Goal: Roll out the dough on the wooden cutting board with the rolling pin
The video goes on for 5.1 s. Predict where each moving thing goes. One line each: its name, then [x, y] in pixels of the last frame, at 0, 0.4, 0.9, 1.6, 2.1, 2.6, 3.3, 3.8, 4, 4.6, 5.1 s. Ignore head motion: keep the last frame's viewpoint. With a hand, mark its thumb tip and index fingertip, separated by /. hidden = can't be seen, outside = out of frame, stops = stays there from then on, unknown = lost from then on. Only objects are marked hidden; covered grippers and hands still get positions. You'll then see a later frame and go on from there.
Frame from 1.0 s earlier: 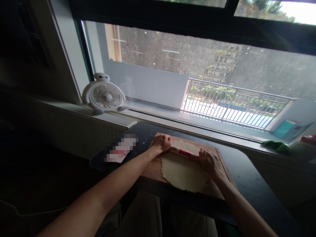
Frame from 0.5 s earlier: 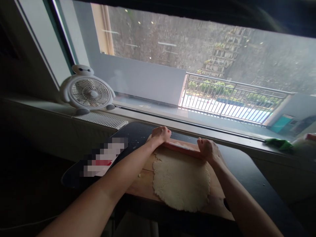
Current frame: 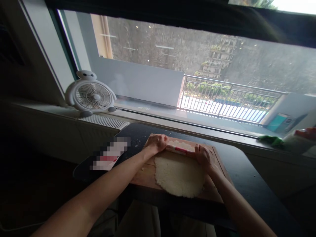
wooden rolling pin with red and white label: [181, 150] [182, 144] [182, 142] [182, 141] [182, 149] [182, 150] [183, 147] [160, 159] [157, 158] [155, 161] [159, 169]
left hand: [167, 138]/[165, 141] [168, 134]/[166, 138] [168, 133]/[166, 137] [169, 133]/[166, 136] [168, 139]/[165, 142] [168, 137]/[166, 137] [170, 138]/[168, 139] [150, 163]/[151, 159] [150, 163]/[152, 157] [144, 174]/[150, 161] [146, 185]/[155, 168]
right hand: [198, 146]/[197, 152] [197, 141]/[197, 147] [198, 140]/[197, 145] [197, 138]/[197, 145] [200, 147]/[199, 151] [199, 146]/[199, 151] [199, 144]/[198, 147] [178, 141]/[177, 146] [169, 136]/[169, 137] [164, 139]/[161, 136] [169, 142]/[168, 139]

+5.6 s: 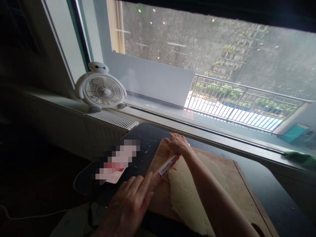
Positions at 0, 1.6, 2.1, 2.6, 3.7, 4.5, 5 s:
wooden rolling pin with red and white label: [162, 172] [182, 149] [182, 151] [183, 148] [232, 185] [237, 189] [230, 190]
left hand: [149, 193]/[154, 175] [191, 144]/[188, 142] [191, 150]/[189, 147] [191, 141]/[186, 142] [224, 152]/[218, 150] [230, 157]/[224, 152] [220, 159]/[215, 152]
right hand: [165, 137]/[169, 134] [199, 145]/[197, 147] [200, 150]/[198, 153] unknown

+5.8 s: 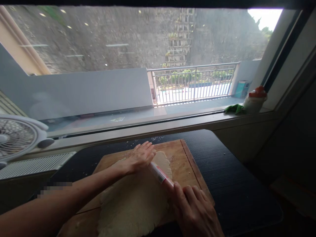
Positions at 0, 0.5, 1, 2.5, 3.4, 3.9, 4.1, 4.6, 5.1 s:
wooden rolling pin with red and white label: [165, 180] [176, 173] [179, 187] [181, 156] [182, 156] [167, 165] [175, 165] stops
flat sheet of pale dough: [135, 194] [135, 194] [135, 194] [137, 192] [132, 179] [128, 194] [131, 194] [133, 198] [133, 198]
left hand: [156, 152]/[156, 146] [170, 141]/[169, 141] [172, 155]/[173, 148] [138, 164]/[138, 164] [115, 165]/[118, 164] [104, 172]/[105, 174] [111, 161]/[114, 159] stops
right hand: [179, 200]/[176, 183] [186, 195]/[184, 180] [183, 213]/[181, 195] [188, 180]/[189, 171] [187, 181]/[189, 171] [170, 176]/[175, 176] [133, 157]/[140, 159] [123, 158]/[132, 158] [124, 156]/[132, 154]

